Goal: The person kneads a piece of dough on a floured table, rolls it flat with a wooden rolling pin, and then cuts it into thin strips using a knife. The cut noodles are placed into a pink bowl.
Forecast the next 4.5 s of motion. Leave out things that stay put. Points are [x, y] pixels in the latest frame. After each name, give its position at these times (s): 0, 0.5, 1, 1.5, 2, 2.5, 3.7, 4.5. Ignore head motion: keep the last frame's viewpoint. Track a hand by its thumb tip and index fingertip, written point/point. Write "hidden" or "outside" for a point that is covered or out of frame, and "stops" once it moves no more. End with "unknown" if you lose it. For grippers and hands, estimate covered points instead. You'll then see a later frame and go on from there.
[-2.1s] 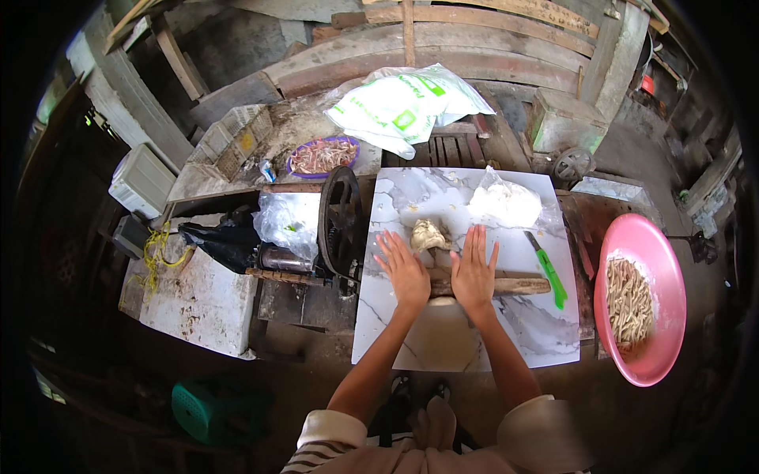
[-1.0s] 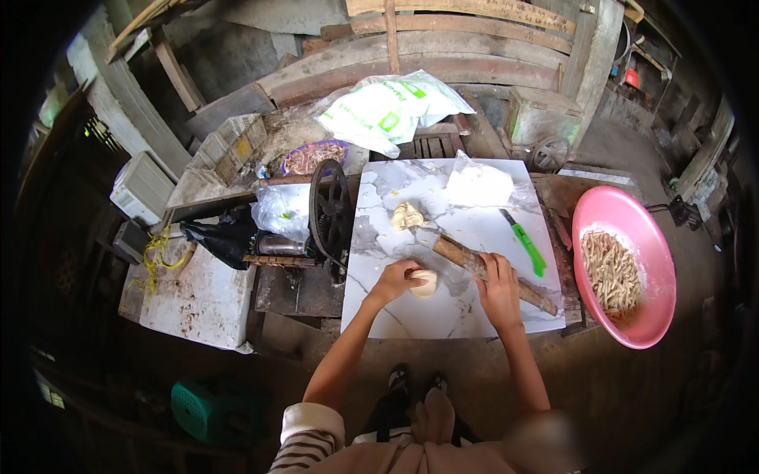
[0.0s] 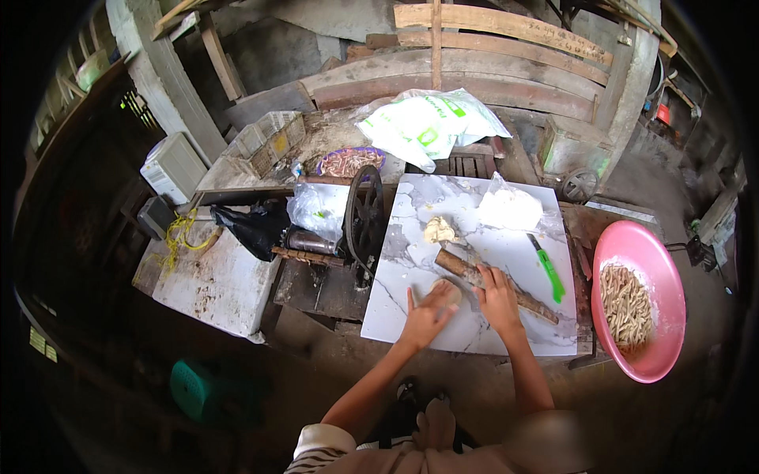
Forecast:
wooden rolling pin: [497, 286] [486, 300] [484, 311] [483, 301] [482, 291] [486, 281] [511, 292] [509, 291]
left hand: [450, 308]/[446, 288] [439, 264]/[437, 254] [423, 297]/[414, 265] [427, 286]/[427, 279] [429, 269]/[430, 265] [430, 260]/[432, 251] [445, 286]/[444, 273] [443, 312]/[444, 292]
right hand: [475, 290]/[480, 266] [458, 285]/[470, 281] [464, 300]/[470, 284] [462, 292]/[466, 277] [465, 268]/[474, 249] [465, 255]/[470, 244] [477, 281]/[482, 265] [449, 311]/[452, 293]

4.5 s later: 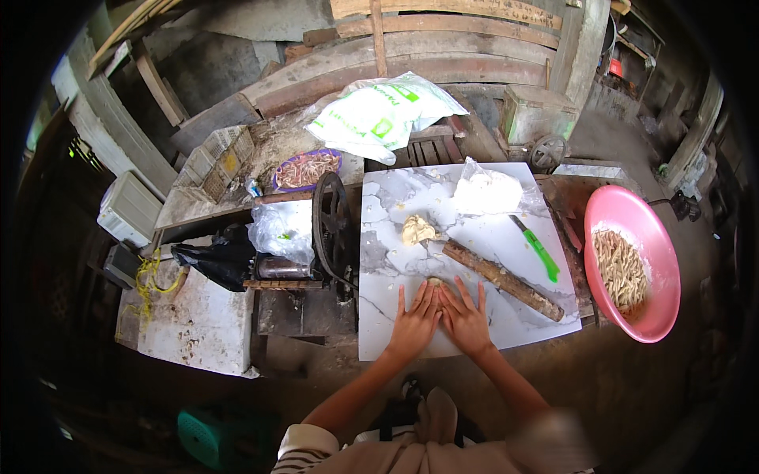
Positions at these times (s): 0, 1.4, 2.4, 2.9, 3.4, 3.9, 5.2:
wooden rolling pin: [503, 280] [481, 305] [477, 285] [479, 282] [476, 289] [476, 284] [483, 293]
left hand: [437, 315]/[434, 293] [429, 285]/[430, 282] [411, 259]/[406, 249] [416, 255]/[414, 243] [421, 274]/[423, 270] [417, 270]/[418, 268] [410, 300]/[386, 281]
right hand: [444, 312]/[443, 293] [454, 297]/[457, 287] [447, 249]/[458, 237] [451, 244]/[463, 226] [444, 266]/[453, 245] [454, 300]/[452, 279] [440, 291]/[445, 261]

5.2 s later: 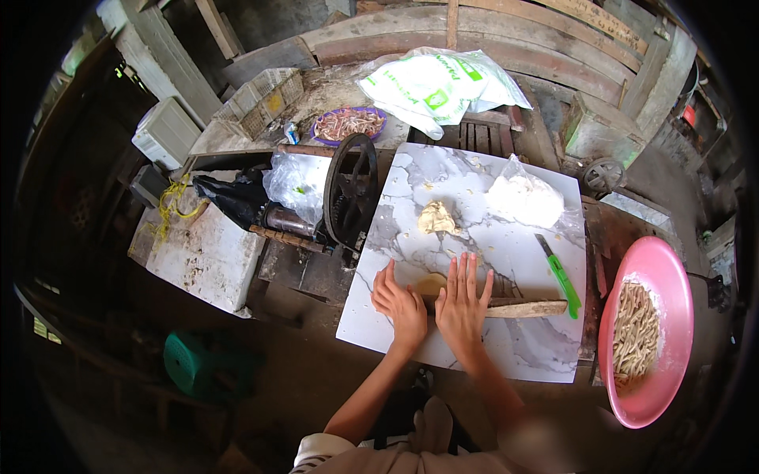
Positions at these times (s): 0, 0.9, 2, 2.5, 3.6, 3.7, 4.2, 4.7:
wooden rolling pin: [486, 308] [486, 278] [481, 293] [477, 306] [474, 287] [474, 299] [475, 285] [475, 285]
left hand: [410, 289]/[389, 262] [412, 241]/[381, 220] [411, 273]/[409, 261] [408, 298]/[408, 295] [400, 254]/[379, 232] [403, 279]/[385, 254] [400, 251]/[384, 223] [402, 241]/[388, 214]
right hand: [443, 291]/[457, 260] [444, 238]/[464, 209] [446, 298]/[451, 273] [446, 319]/[448, 295] [439, 262]/[447, 239] [438, 290]/[445, 264] [436, 257]/[450, 229] [437, 249]/[448, 225]

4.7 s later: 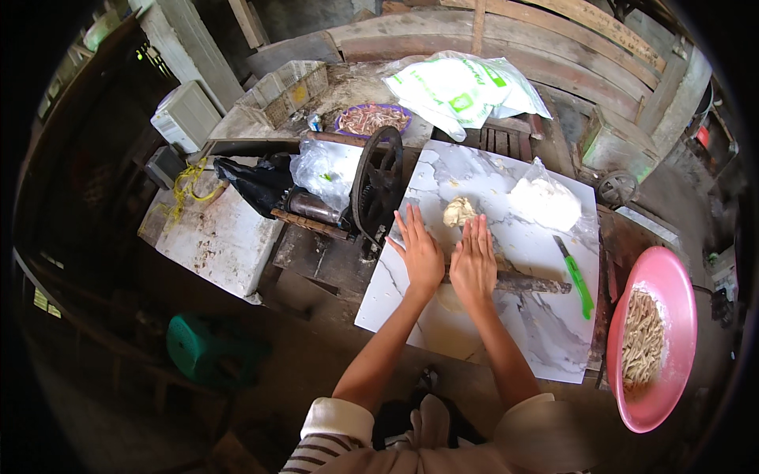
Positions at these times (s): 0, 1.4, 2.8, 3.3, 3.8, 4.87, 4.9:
wooden rolling pin: [495, 281] [501, 278] [504, 283] [495, 313] [502, 285] [497, 306] [499, 307]
left hand: [427, 235]/[416, 207] [447, 232]/[438, 230] [449, 240]/[449, 229] [436, 299]/[439, 278] [447, 273]/[448, 254] [439, 267]/[440, 255] [437, 276]/[438, 265]
right hand: [460, 244]/[472, 222] [482, 250]/[486, 254] [477, 252]/[483, 252] [455, 314]/[469, 284] [483, 264]/[489, 263] [474, 263]/[494, 259] [470, 272]/[492, 264]

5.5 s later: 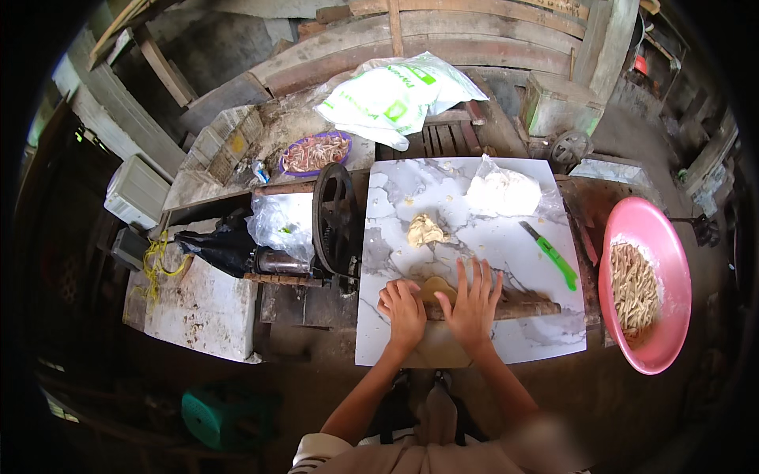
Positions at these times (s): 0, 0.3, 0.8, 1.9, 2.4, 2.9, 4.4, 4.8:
wooden rolling pin: [485, 310] [486, 287] [484, 296] [485, 312] [483, 315] [485, 304] [485, 294] [480, 272]
left hand: [415, 294]/[413, 282] [420, 253]/[417, 243] [419, 270]/[417, 262] [424, 319]/[425, 315] [420, 315]/[401, 285] [428, 287]/[404, 260] [432, 278]/[411, 255] [420, 246]/[406, 228]
right hand: [439, 288]/[465, 259] [445, 241]/[471, 216] [444, 263]/[465, 234] [454, 308]/[461, 286] [447, 313]/[457, 287] [448, 291]/[456, 266] [440, 279]/[450, 252] [434, 251]/[448, 219]

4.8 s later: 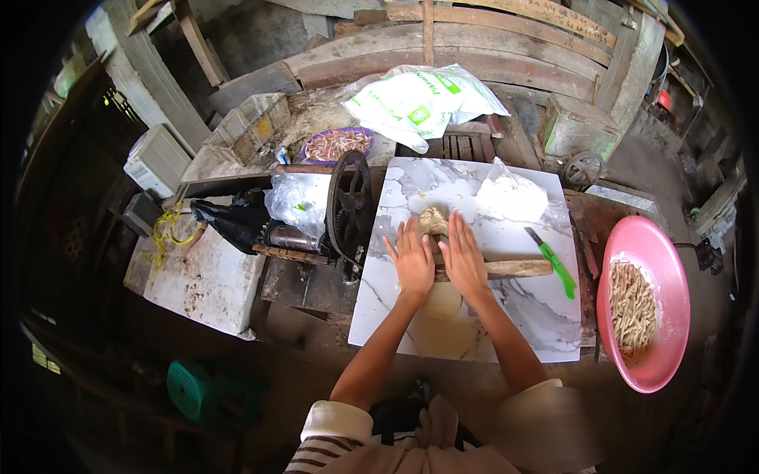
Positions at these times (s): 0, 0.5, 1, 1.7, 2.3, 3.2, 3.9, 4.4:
wooden rolling pin: [480, 270] [476, 290] [470, 286] [471, 291] [472, 301] [472, 289] [473, 288] [479, 312]
left hand: [426, 238]/[414, 220] [401, 270]/[410, 282] [410, 240]/[395, 238] [405, 258]/[392, 241] [411, 276]/[392, 253] [415, 256]/[399, 233] [415, 255]/[399, 233] [414, 298]/[409, 291]
right hand: [439, 244]/[455, 216] [452, 306]/[453, 281] [445, 251]/[455, 244] [442, 263]/[453, 237] [445, 280]/[455, 256] [449, 261]/[458, 239] [446, 263]/[458, 239] [458, 322]/[462, 300]

